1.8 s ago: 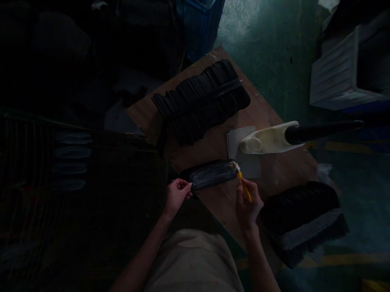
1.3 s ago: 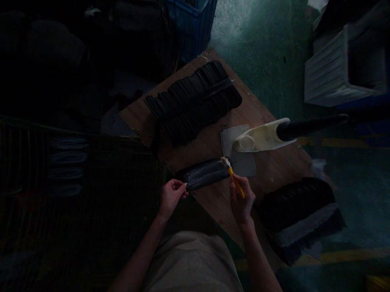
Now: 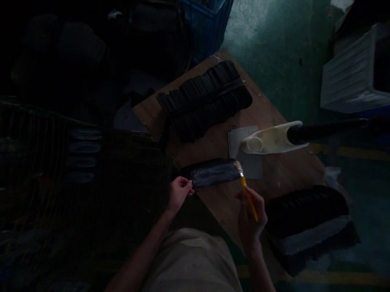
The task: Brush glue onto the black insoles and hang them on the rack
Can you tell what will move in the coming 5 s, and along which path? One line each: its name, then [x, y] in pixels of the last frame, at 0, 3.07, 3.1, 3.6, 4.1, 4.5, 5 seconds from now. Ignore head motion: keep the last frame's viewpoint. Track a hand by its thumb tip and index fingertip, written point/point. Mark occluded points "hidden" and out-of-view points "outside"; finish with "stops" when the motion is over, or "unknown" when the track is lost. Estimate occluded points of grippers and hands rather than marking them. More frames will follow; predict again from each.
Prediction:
yellow-handled glue brush: [246, 191] hidden hidden hidden hidden [277, 173] [267, 156]
black insole: [212, 173] [70, 190] [71, 189] [75, 190] stops
left hand: [194, 179]/[188, 183] [91, 188]/[88, 191] [92, 188]/[89, 191] [97, 187]/[95, 189] [117, 182]/[118, 185] [180, 181]/[177, 180] [191, 178]/[186, 180]

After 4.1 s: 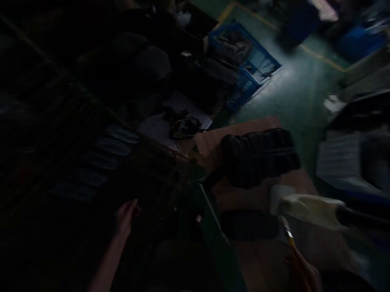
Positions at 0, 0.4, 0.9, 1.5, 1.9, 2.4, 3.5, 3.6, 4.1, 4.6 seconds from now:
yellow-handled glue brush: hidden [349, 263] [320, 231] [334, 246] [324, 257] [282, 272] [275, 273] [296, 268] [261, 250] [282, 259]
left hand: [139, 200]/[136, 203] [227, 230]/[218, 225] [232, 227]/[223, 227] [238, 229]/[226, 229] [237, 229]/[226, 228] stops

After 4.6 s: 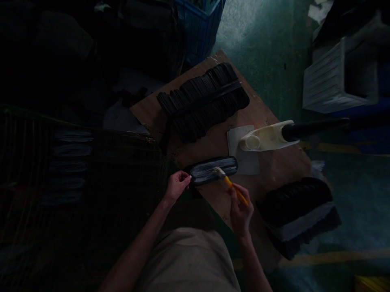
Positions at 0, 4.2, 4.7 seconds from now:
yellow-handled glue brush: [230, 185] [170, 189] [224, 187]
black insole: [211, 170] [59, 214] [59, 214]
left hand: [193, 176]/[189, 178] [96, 198]/[94, 202] [194, 178]/[191, 179]
right hand: [233, 192]/[233, 186] [174, 190]/[179, 187] [226, 193]/[227, 185]

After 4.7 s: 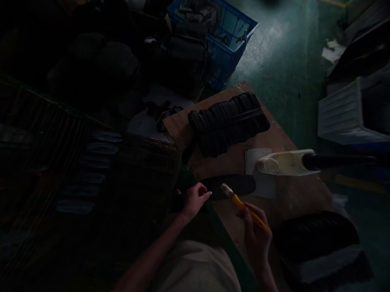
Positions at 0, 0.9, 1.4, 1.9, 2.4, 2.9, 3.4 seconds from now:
yellow-handled glue brush: [243, 206] [252, 207] [240, 211] [245, 201] [229, 201] [243, 204] [236, 206]
right hand: [245, 212]/[246, 205] [254, 212]/[254, 207] [239, 217]/[237, 210] [245, 207]/[242, 201] [229, 207]/[227, 200] [249, 208]/[246, 203] [236, 214]/[234, 206]

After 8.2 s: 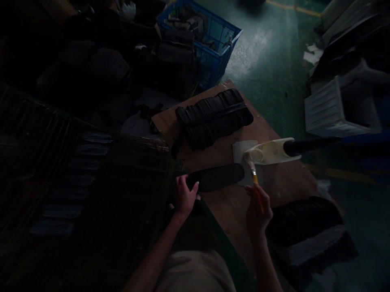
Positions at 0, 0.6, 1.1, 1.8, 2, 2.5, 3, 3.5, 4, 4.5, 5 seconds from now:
yellow-handled glue brush: [256, 185] [251, 174] [245, 175] [215, 197] [217, 196] [235, 190] [236, 184] [203, 196] [207, 198] [241, 187] [243, 180]
right hand: [250, 194]/[251, 185] [241, 186]/[237, 177] [236, 190]/[232, 180] [220, 202]/[216, 196] [223, 199]/[220, 194] [233, 195]/[232, 189] [232, 190]/[231, 184] [204, 199]/[201, 195] [210, 203]/[207, 197] [238, 191]/[236, 186] [246, 184]/[244, 180]

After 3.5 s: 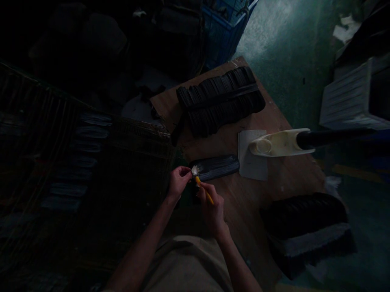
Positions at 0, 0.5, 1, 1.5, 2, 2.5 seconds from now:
yellow-handled glue brush: [202, 186] [207, 188] [244, 179] [246, 172] [227, 191] [233, 182]
right hand: [204, 189]/[201, 185] [209, 193]/[207, 187] [240, 183]/[238, 178] [249, 176]/[247, 172] [231, 194]/[229, 189] [236, 183]/[232, 179]

